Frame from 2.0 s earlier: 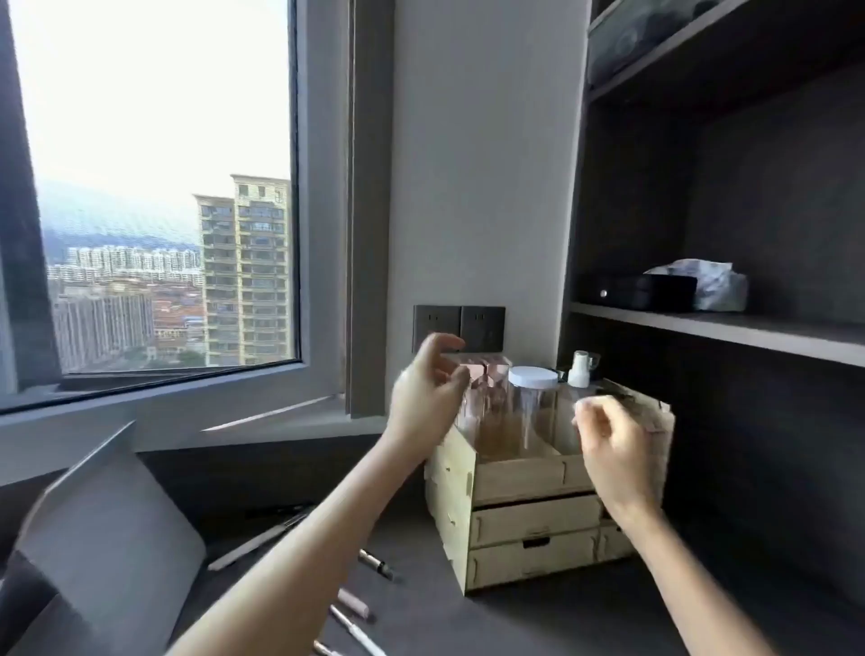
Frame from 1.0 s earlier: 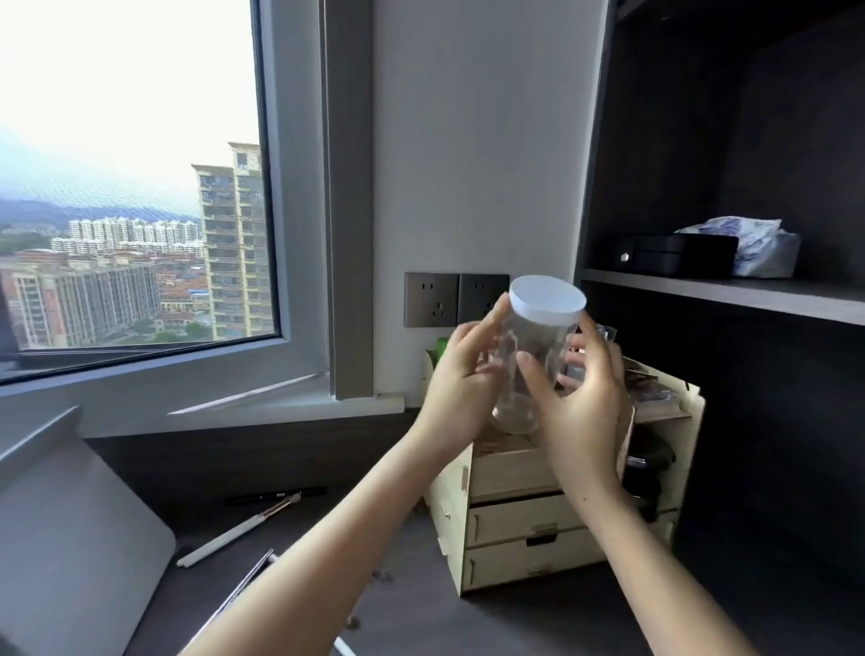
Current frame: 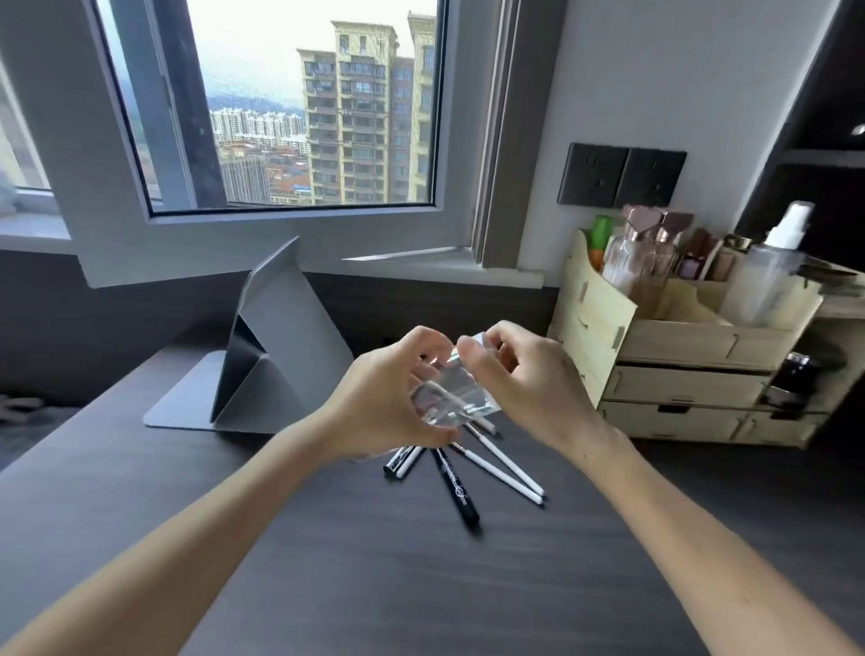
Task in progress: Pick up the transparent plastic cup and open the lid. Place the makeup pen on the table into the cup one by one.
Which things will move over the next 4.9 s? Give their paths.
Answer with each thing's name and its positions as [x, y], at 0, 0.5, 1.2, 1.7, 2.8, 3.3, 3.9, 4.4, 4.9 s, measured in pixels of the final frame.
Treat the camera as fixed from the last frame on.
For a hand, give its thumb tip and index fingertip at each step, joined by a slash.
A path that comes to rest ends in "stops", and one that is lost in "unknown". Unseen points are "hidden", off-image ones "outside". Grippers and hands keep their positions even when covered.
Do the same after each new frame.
transparent plastic cup: [439, 399] [386, 453] [357, 391] [359, 396] [335, 381] [332, 378] [361, 409] [342, 386] [322, 375]
white round lid: [480, 363] [475, 427] [565, 467] [536, 455] stops
black makeup pen with white lettering: [456, 487] [456, 487] [456, 487] [450, 467] hidden hidden hidden hidden hidden
shiny silver makeup tube: [399, 459] [399, 459] [399, 459] [399, 459] [406, 453] [400, 379] [361, 430] [346, 418] [324, 407]
red makeup tube: [430, 410] [430, 410] [430, 410] [430, 410] [430, 410] [430, 410] [430, 410] [430, 410] [392, 425]
left hand: [462, 433]/[454, 357] [429, 479]/[446, 413] [386, 416]/[358, 349] [385, 424]/[342, 358] [365, 413]/[316, 351] [362, 411]/[314, 349] [379, 428]/[352, 363] [366, 415]/[317, 351] [356, 407]/[302, 345]
right hand: [460, 337]/[482, 359] [470, 458]/[430, 384] [552, 476]/[566, 460] [457, 475]/[474, 483] [440, 450]/[421, 451] [413, 389]/[411, 383] [379, 413]/[402, 408] [414, 392]/[407, 391] [433, 424]/[422, 419]

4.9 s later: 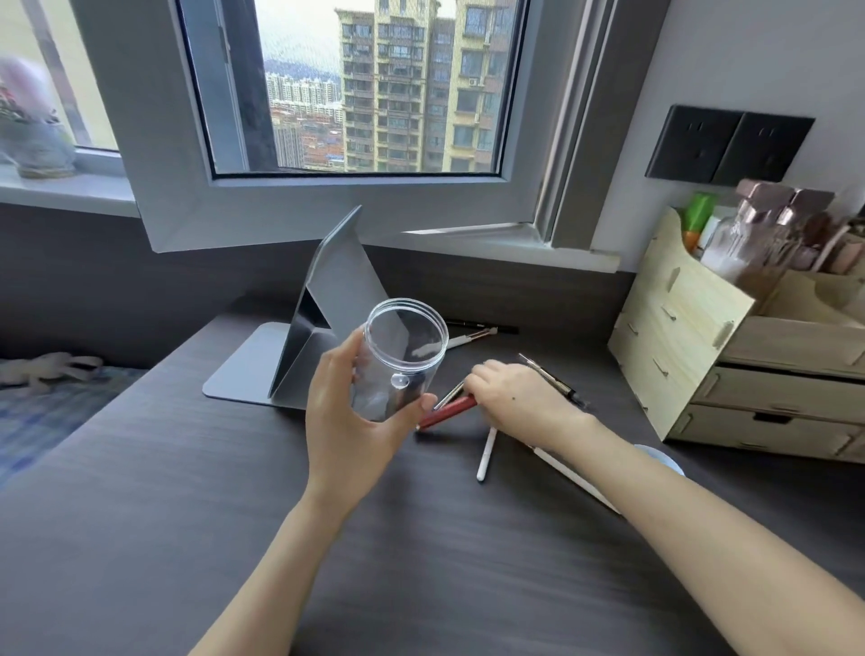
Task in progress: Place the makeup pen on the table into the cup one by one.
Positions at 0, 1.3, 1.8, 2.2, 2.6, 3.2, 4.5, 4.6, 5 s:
transparent plastic cup: [397, 360] [419, 376] [429, 383] [436, 400] [418, 373] [389, 350] [443, 401] [433, 384] [423, 379]
red makeup tube: [449, 411] [428, 400] [434, 408] [444, 428] [421, 397] [381, 352] [445, 430] [442, 415] [436, 406]
gold makeup pen with clear cap: [551, 380] [545, 375] [545, 339] [480, 390] [440, 372] [413, 345] hidden hidden hidden
slim black eyeliner pen: [482, 326] [482, 326] [482, 326] [482, 326] [482, 326] [475, 325] [468, 402] [453, 383] [447, 374]
pale pink makeup pen: [522, 398] [522, 398] [522, 398] [522, 398] [522, 398] [522, 398] [522, 398] [522, 398] [509, 380]
left hand: [435, 397]/[377, 326] [445, 410]/[397, 339] [454, 418]/[409, 343] [460, 433]/[429, 353] [446, 413]/[399, 339] [429, 388]/[373, 320] [460, 435]/[432, 356] [456, 424]/[416, 350] [452, 420]/[408, 347]
right hand: [496, 415]/[486, 409] [552, 373]/[568, 367] [556, 361]/[546, 354] [478, 392]/[494, 378] [529, 309]/[514, 335] [508, 327]/[504, 323] [553, 348]/[534, 376] [536, 361]/[531, 375] [505, 367]/[505, 355]

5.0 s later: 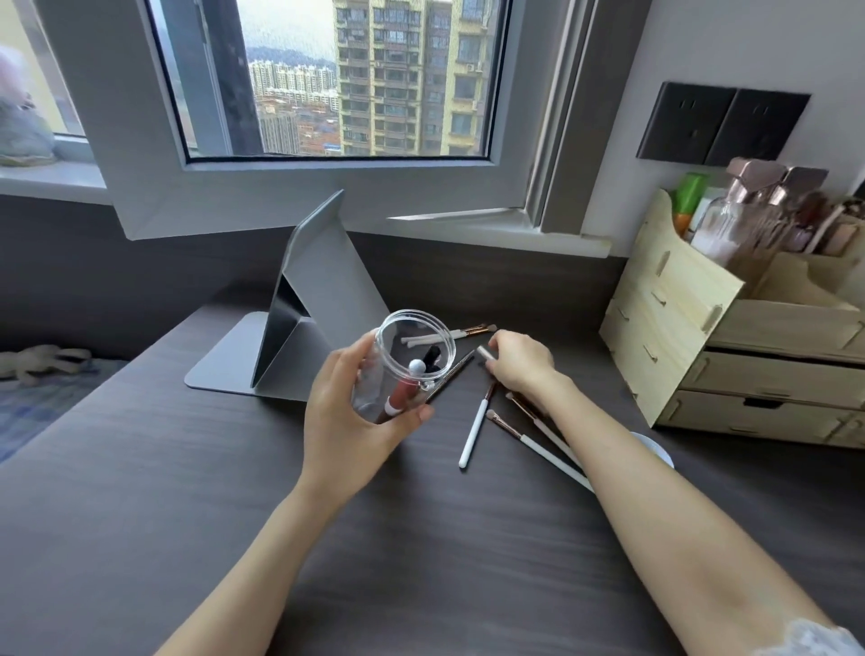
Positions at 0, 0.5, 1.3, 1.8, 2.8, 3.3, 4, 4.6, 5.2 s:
transparent plastic cup: [401, 367] [419, 383] [382, 355] [383, 357] [409, 372] [410, 374] [426, 394] stops
red makeup tube: [401, 392] [413, 410] [390, 379] [392, 380] [411, 399] [412, 401] [427, 420] [423, 415] [429, 419]
slim black eyeliner pen: [426, 361] [444, 379] [407, 342] [407, 344] [432, 366] [434, 367] [451, 391] stops
pale pink makeup pen: [497, 368] [535, 309] [366, 389] [370, 386] [389, 400] [390, 401] hidden hidden hidden
white fine-tipped makeup brush: [477, 425] [477, 425] [477, 425] [477, 425] [477, 425] [478, 430] [440, 383] hidden hidden
white makeup brush with rose-gold ferrule: [543, 452] [543, 452] [543, 452] [543, 452] [543, 452] [543, 452] [543, 452] [512, 431] [560, 330]
left hand: [432, 408]/[386, 334] [441, 418]/[404, 339] [420, 397]/[366, 322] [415, 398]/[365, 332] [431, 410]/[386, 333] [429, 411]/[387, 337] [442, 430]/[411, 347] [443, 426]/[403, 346] [446, 430]/[414, 346]
right hand: [493, 355]/[494, 343] [583, 284]/[602, 255] [466, 364]/[449, 354] [474, 352]/[474, 354] [511, 332]/[498, 360] [485, 379]/[489, 367] [500, 338]/[490, 341] [505, 435]/[514, 407] [613, 310]/[661, 285]

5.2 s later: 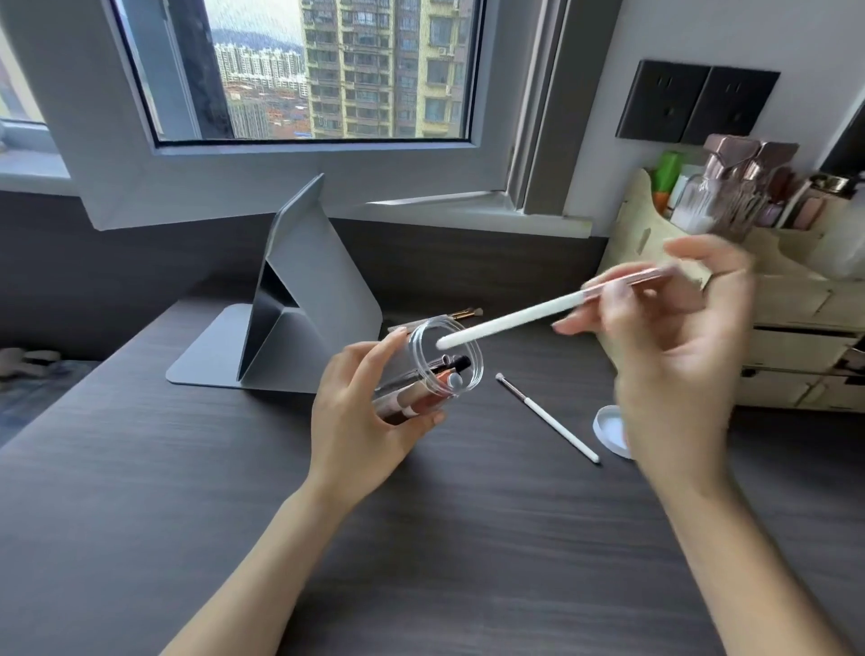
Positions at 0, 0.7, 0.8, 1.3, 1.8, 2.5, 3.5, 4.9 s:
transparent plastic cup: [419, 372] [424, 374] [423, 373] [421, 371] [419, 372] [369, 340] [382, 348] [396, 357]
red makeup tube: [424, 402] [426, 401] [425, 401] [424, 396] [424, 397] [381, 362] [390, 371] [402, 383]
slim black eyeliner pen: [450, 368] [453, 368] [453, 368] [448, 364] [451, 365] [395, 320] [407, 332] [421, 344]
white makeup brush with small round tip: [549, 419] [549, 419] [520, 390] [639, 303] hidden hidden hidden hidden
long white makeup brush with gold ferrule: [439, 319] [439, 319] [439, 319] [439, 319] [439, 319] [440, 320] [506, 299] [414, 328]
short white makeup brush: hidden hidden hidden hidden hidden hidden [446, 327] [493, 305]
left hand: [441, 412]/[406, 329] [441, 412]/[408, 330] [442, 412]/[407, 332] [441, 409]/[402, 329] [441, 410]/[403, 326] [404, 376]/[346, 315] [408, 383]/[355, 315] [418, 393]/[371, 320]
right hand: [606, 282]/[654, 254] [511, 388]/[520, 361] [509, 386]/[517, 361] [651, 245]/[668, 199] [496, 320]/[505, 305] [475, 328]/[454, 301] [523, 311]/[522, 314] [529, 319]/[520, 326]

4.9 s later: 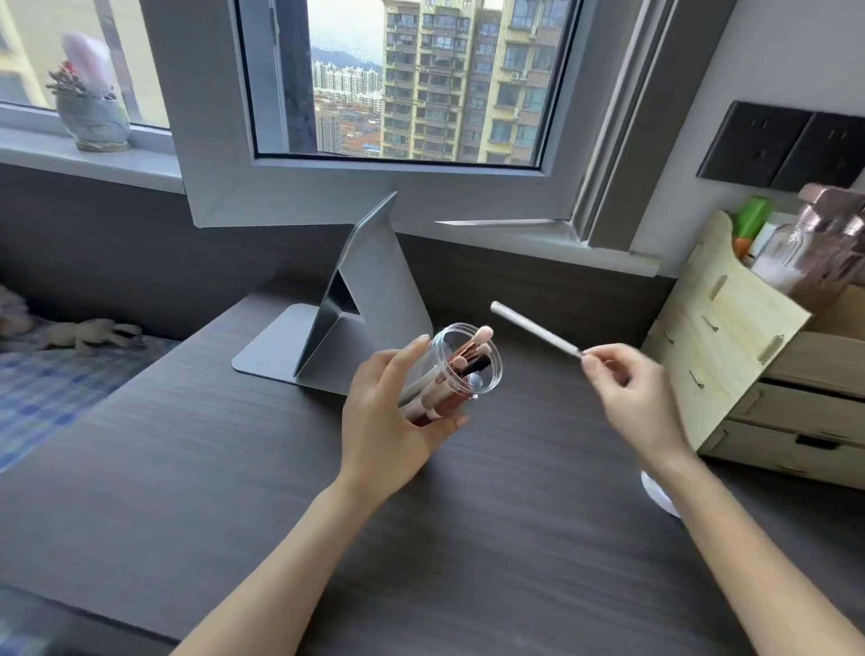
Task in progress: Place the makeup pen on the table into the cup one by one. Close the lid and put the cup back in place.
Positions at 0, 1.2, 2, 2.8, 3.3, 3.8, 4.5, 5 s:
transparent plastic cup: [447, 376] [468, 394] [501, 466] [522, 468] [536, 464] [800, 335] outside outside
white round lid: [658, 494] [652, 465] [554, 360] [586, 387] [609, 379] outside outside outside
red makeup tube: [450, 402] [466, 421] [501, 471] [514, 471] [528, 487] [804, 371] hidden hidden
slim black eyeliner pen: [473, 367] [494, 388] hidden hidden hidden hidden hidden hidden
long white makeup brush with gold ferrule: [466, 349] [485, 374] hidden hidden hidden hidden hidden hidden
left hand: [464, 414]/[428, 336] [480, 432]/[452, 352] [553, 466]/[542, 399] [578, 483]/[553, 405] [591, 489]/[573, 398] [823, 415]/[791, 253] outside [842, 299]/outside
right hand: [584, 355]/[575, 361] [619, 466]/[626, 419] [592, 370]/[586, 368] [608, 371]/[571, 307] [581, 364]/[555, 354] [818, 309]/outside outside outside

